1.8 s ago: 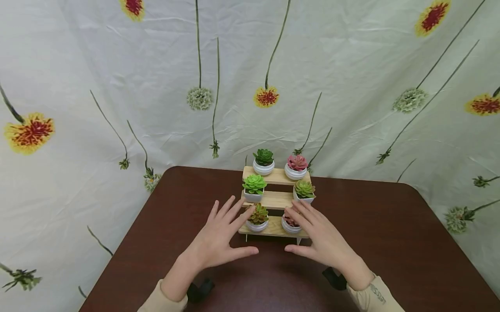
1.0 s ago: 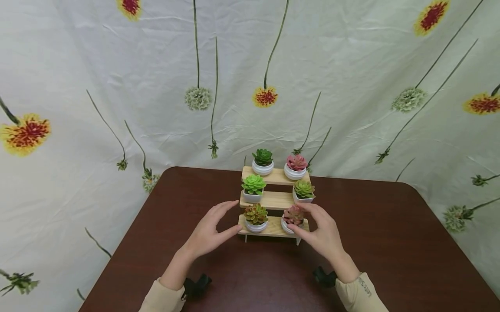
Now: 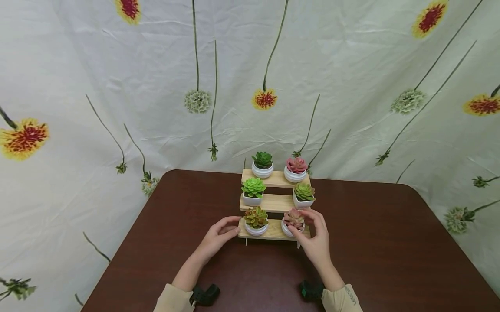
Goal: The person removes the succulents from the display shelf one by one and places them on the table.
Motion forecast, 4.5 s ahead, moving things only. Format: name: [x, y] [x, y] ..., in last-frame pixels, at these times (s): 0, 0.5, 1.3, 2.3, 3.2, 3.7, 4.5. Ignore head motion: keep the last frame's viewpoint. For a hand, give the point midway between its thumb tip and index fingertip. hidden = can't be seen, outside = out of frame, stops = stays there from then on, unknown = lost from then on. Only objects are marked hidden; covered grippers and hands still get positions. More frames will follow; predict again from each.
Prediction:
pale pink succulent in round white pot: [293, 222] [294, 223] [292, 225] [272, 238] [255, 253] [252, 257] [249, 265]
right hand: [285, 219] [284, 223] [281, 226] [262, 239] [246, 255] [242, 258] [238, 266]

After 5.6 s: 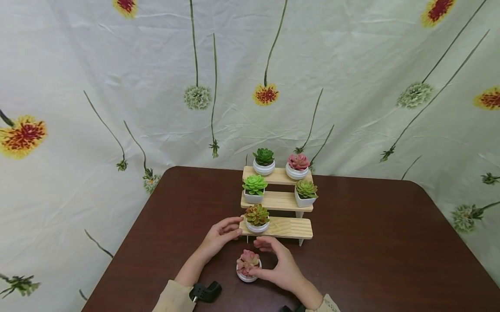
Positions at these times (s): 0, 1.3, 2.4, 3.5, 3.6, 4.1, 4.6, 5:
yellow-green red-tipped succulent in round white pot: [257, 218] [257, 218] [257, 218] [264, 225] [266, 226] [270, 233] [273, 241] [276, 247]
right hand: [243, 254] [253, 230] [249, 219] [256, 227] [257, 229] [261, 235] [262, 243] [264, 248]

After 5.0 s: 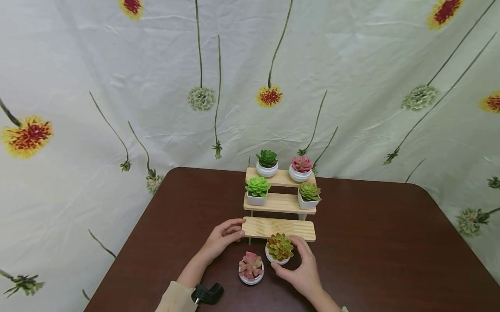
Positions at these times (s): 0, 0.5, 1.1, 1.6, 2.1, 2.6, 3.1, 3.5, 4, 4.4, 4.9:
yellow-green red-tipped succulent in round white pot: [279, 249] [282, 256] [282, 266] stops
right hand: [267, 249] [270, 258] [271, 267] [269, 270] [268, 269] [270, 263] [273, 256] [282, 239] [295, 221] [301, 212] [300, 203]

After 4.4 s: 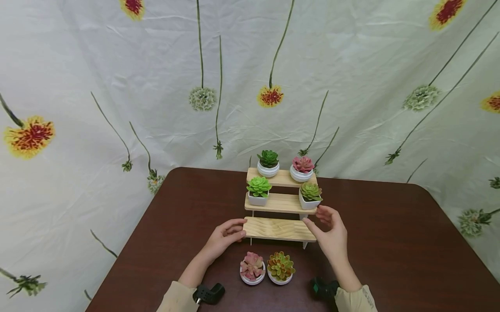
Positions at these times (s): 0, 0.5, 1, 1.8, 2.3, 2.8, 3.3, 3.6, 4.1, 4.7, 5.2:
olive green succulent in square white pot: [310, 195] [310, 195] [310, 195] [309, 195] [313, 199] [320, 207] [320, 222] [320, 231] [317, 246] [314, 259] [312, 263]
right hand: [302, 212] [301, 204] [301, 201] [297, 197] [301, 199] [306, 207] [307, 223] [306, 230] [303, 244] [298, 259] [295, 262]

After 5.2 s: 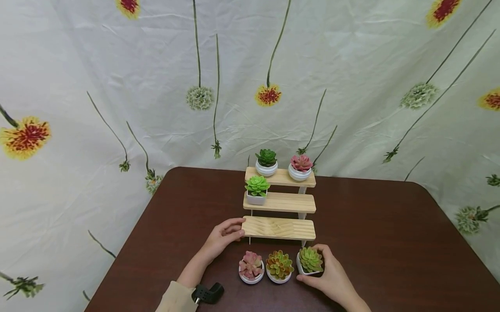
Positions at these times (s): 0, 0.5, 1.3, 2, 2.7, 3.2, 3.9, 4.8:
right hand: [294, 261] [291, 263] [291, 261] [290, 249] [286, 221] [278, 208] [265, 198] [253, 190]

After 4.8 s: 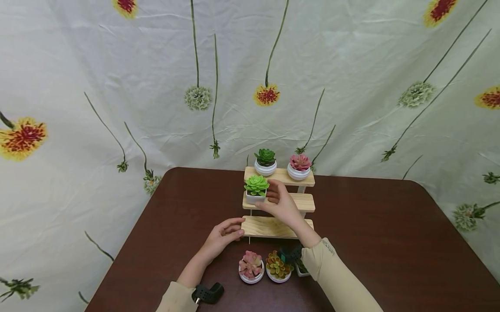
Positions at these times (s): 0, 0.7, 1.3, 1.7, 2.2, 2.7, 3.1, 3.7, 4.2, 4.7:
bright lime succulent in square white pot: [256, 189] [256, 190] [257, 194] [265, 196] [277, 200] [291, 207] [300, 213] [313, 220] [326, 227] [334, 237]
right hand: [253, 190] [252, 190] [253, 194] [260, 197] [271, 202] [284, 208] [294, 215] [306, 223] [319, 230] [327, 239]

